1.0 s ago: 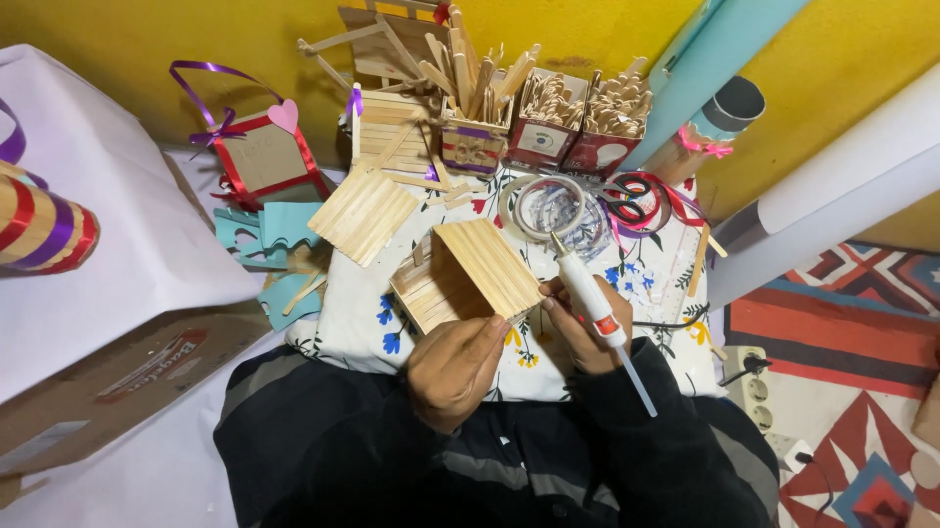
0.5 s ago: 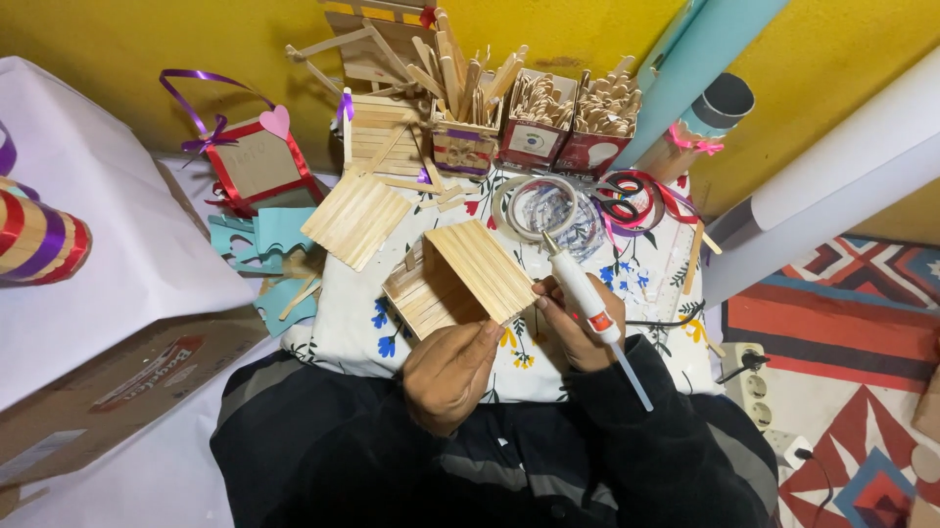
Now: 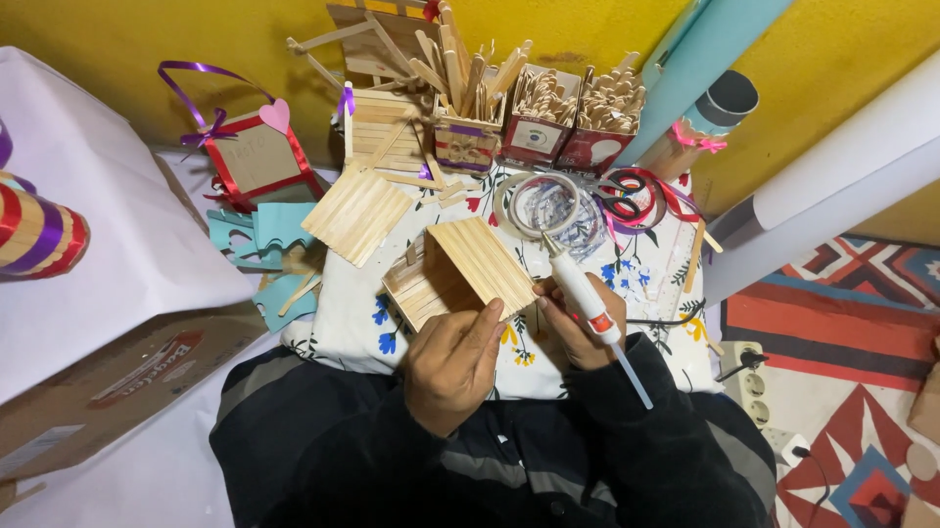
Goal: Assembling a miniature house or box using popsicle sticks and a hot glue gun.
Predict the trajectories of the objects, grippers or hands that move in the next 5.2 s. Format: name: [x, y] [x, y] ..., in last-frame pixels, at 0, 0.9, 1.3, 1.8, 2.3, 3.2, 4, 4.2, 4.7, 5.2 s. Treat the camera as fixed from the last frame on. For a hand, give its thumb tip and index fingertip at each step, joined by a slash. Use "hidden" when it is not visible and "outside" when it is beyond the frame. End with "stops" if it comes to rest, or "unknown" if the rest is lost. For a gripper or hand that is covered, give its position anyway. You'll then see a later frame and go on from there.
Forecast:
white hot glue gun: [583, 295] [579, 297] [579, 300] [604, 331] [572, 363] [549, 348] [550, 347] [550, 348] [553, 346] [558, 346]
popsicle stick house: [458, 280] [457, 278] [456, 279] [453, 276] [474, 290] stops
left hand: [494, 323]/[499, 300] [501, 326]/[518, 297] [502, 326]/[515, 312] [492, 321]/[498, 302] [484, 313]/[466, 281] [478, 327]/[478, 287] stops
right hand: [535, 301]/[555, 295] [536, 300]/[552, 295] [536, 303]/[554, 299] [561, 338]/[578, 332] [547, 394]/[551, 358] [530, 375]/[541, 353] [522, 366]/[538, 352] [526, 372]/[540, 353] [530, 367]/[546, 353] [534, 365]/[549, 354]

